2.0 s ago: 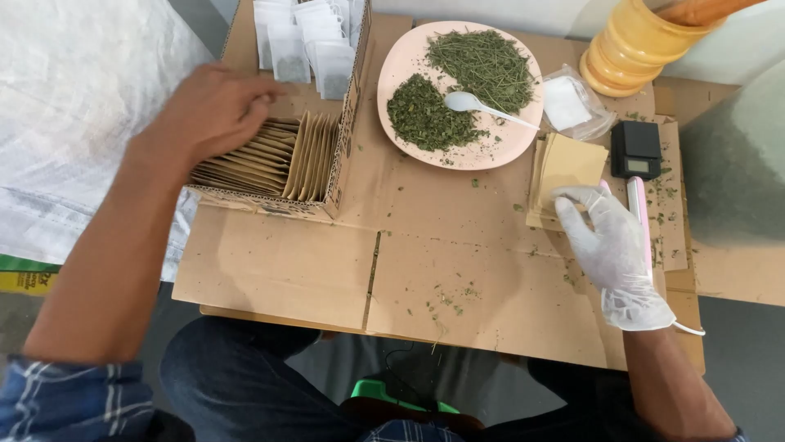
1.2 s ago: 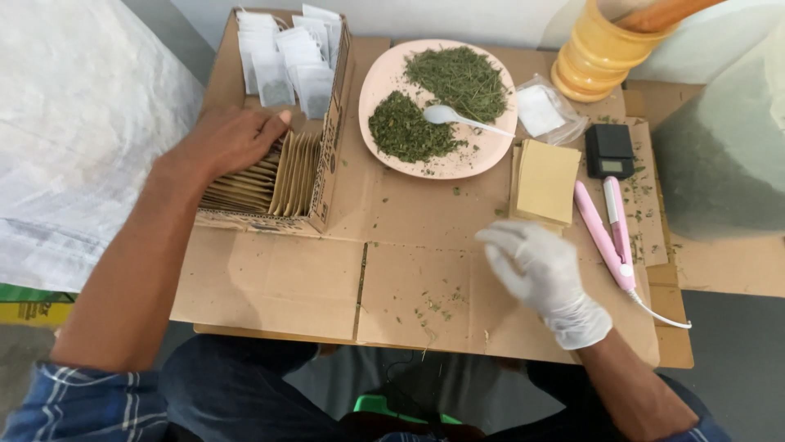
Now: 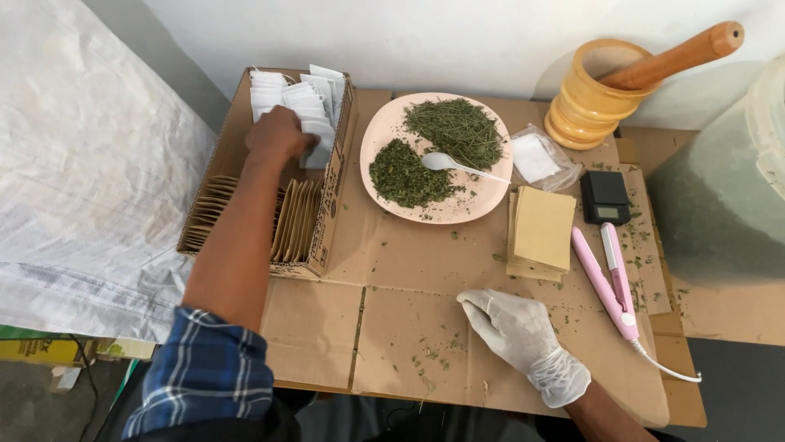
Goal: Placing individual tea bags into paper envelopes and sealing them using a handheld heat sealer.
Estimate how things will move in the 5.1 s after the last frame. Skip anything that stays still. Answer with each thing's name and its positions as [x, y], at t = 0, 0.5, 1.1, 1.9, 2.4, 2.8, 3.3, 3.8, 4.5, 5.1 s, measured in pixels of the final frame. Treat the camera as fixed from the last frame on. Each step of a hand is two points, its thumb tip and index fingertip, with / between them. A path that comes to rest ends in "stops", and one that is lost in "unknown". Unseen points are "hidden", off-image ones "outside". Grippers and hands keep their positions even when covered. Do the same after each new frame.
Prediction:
white filled tea bag: [319, 145] [306, 102] [458, 248] [468, 279] [486, 264] [519, 264] [523, 286] [517, 307] [530, 300] [534, 299]
left hand: [322, 140]/[301, 146] [297, 87]/[292, 86] [444, 241]/[432, 240] [473, 263]/[460, 263] [475, 258]/[459, 261] [523, 281]/[512, 280] [476, 279]/[460, 304] [498, 292]/[492, 249] [482, 260]/[477, 245] [529, 327]/[524, 263]
right hand: [470, 304]/[463, 301] [470, 302]/[463, 295] [502, 271]/[509, 228] [515, 284]/[513, 277] [552, 266]/[543, 257] [504, 264]/[511, 256] [538, 262]/[538, 255] [518, 284]/[518, 237] [520, 281]/[516, 274] [518, 279]/[519, 249]

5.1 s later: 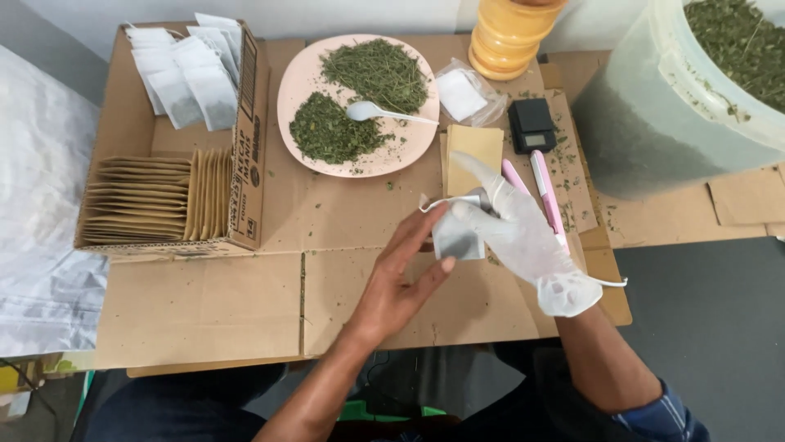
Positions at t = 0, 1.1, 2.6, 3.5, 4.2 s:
white filled tea bag: [459, 233] [365, 207] [362, 242] [368, 251] [366, 256]
pink handheld heat sealer: [541, 199] [538, 212] [429, 229] [405, 239] [403, 240]
left hand: [455, 261]/[444, 199] [359, 210]/[343, 149] [355, 248]/[356, 194] [358, 250]/[366, 198] [361, 254]/[364, 199]
right hand: [446, 217]/[445, 187] [537, 219]/[576, 206] [424, 254]/[431, 207] [403, 255]/[402, 222] [401, 255]/[399, 228]

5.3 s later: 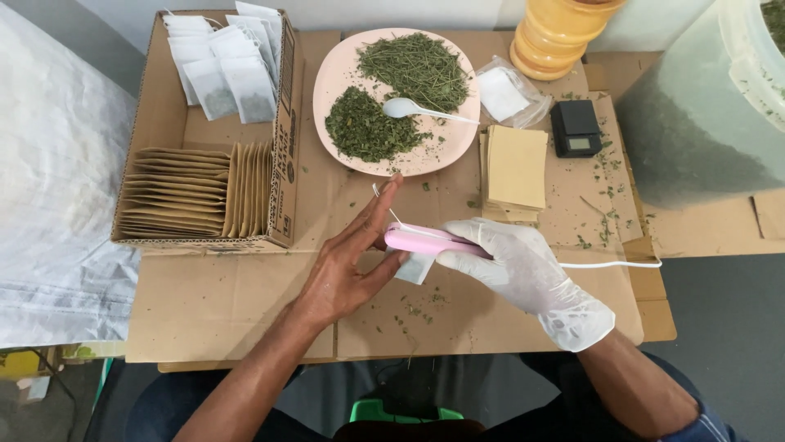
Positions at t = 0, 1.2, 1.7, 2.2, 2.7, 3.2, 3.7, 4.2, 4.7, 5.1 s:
white filled tea bag: [416, 263] [410, 262] [410, 261] [414, 261] [413, 259] [433, 218] [447, 194] [436, 198] stops
pink handheld heat sealer: [439, 243] [434, 241] [433, 240] [433, 240] [431, 240] [451, 198] [461, 176] stops
left hand: [399, 254]/[394, 186] [397, 250]/[385, 181] [395, 250]/[375, 181] [401, 252]/[384, 183] [400, 250]/[384, 181] [424, 207]/[407, 133] [439, 183]/[419, 111] [427, 186]/[408, 118] [425, 185]/[405, 117] [426, 188]/[403, 114]
right hand: [444, 257]/[438, 230] [436, 256]/[434, 232] [436, 256]/[435, 229] [437, 254]/[436, 228] [434, 253]/[433, 229] [453, 208]/[457, 186] [463, 187]/[470, 164] stops

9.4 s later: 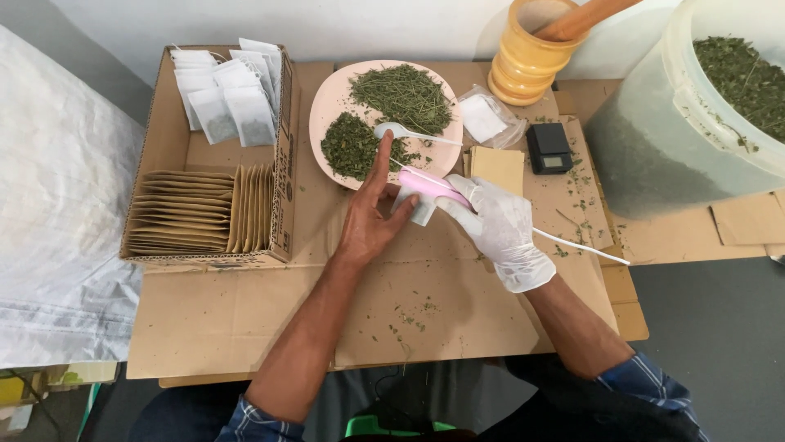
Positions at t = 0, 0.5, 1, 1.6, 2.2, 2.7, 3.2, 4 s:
white filled tea bag: [420, 206] [420, 210] [422, 215] [422, 214] [405, 191] stops
pink handheld heat sealer: [437, 187] [439, 193] [444, 197] [445, 198] [553, 189] [564, 204] [558, 206] [560, 212]
left hand: [415, 199]/[384, 136] [417, 199]/[390, 137] [419, 204]/[394, 141] [415, 201]/[392, 141] [395, 189]/[361, 131] [396, 187]/[361, 128] [392, 185]/[357, 127] [398, 190]/[366, 130]
right hand: [440, 202]/[447, 180] [439, 201]/[446, 183] [444, 201]/[449, 194] [438, 203]/[448, 190] [537, 209]/[563, 187] [553, 221]/[580, 203] [547, 225]/[577, 201] [554, 233]/[579, 215]

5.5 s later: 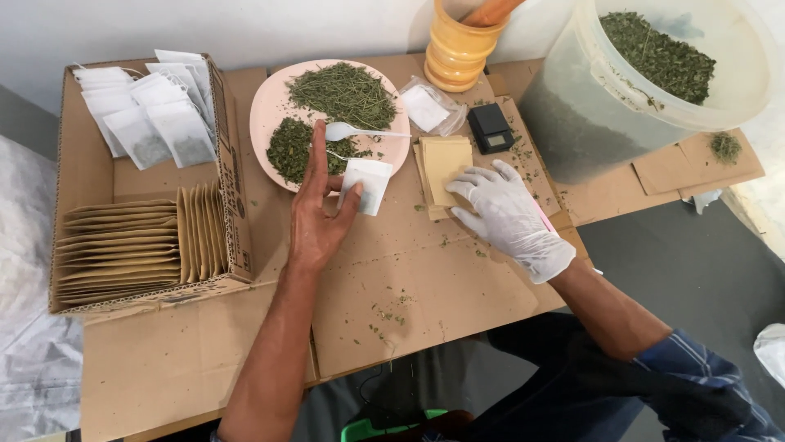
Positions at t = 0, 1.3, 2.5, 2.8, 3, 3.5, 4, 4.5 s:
white filled tea bag: [365, 185] [392, 224] [391, 221] [388, 215] [388, 213] [385, 209] [386, 201] [390, 214]
brown paper envelope: [448, 168] [406, 231] [374, 236] [368, 211] [366, 210] [365, 204] [361, 203] [365, 236]
left hand: [355, 189]/[314, 130] [383, 223]/[348, 141] [379, 221]/[351, 145] [377, 220]/[342, 148] [377, 220]/[341, 148] [374, 215]/[352, 152] [374, 209]/[344, 146] [383, 210]/[381, 183]
right hand: [450, 211]/[450, 189] [418, 195]/[405, 192] [395, 212]/[388, 192] [394, 207]/[386, 179] [395, 201]/[388, 179] [402, 199]/[392, 190] [403, 191]/[398, 185] [394, 214]/[393, 213]

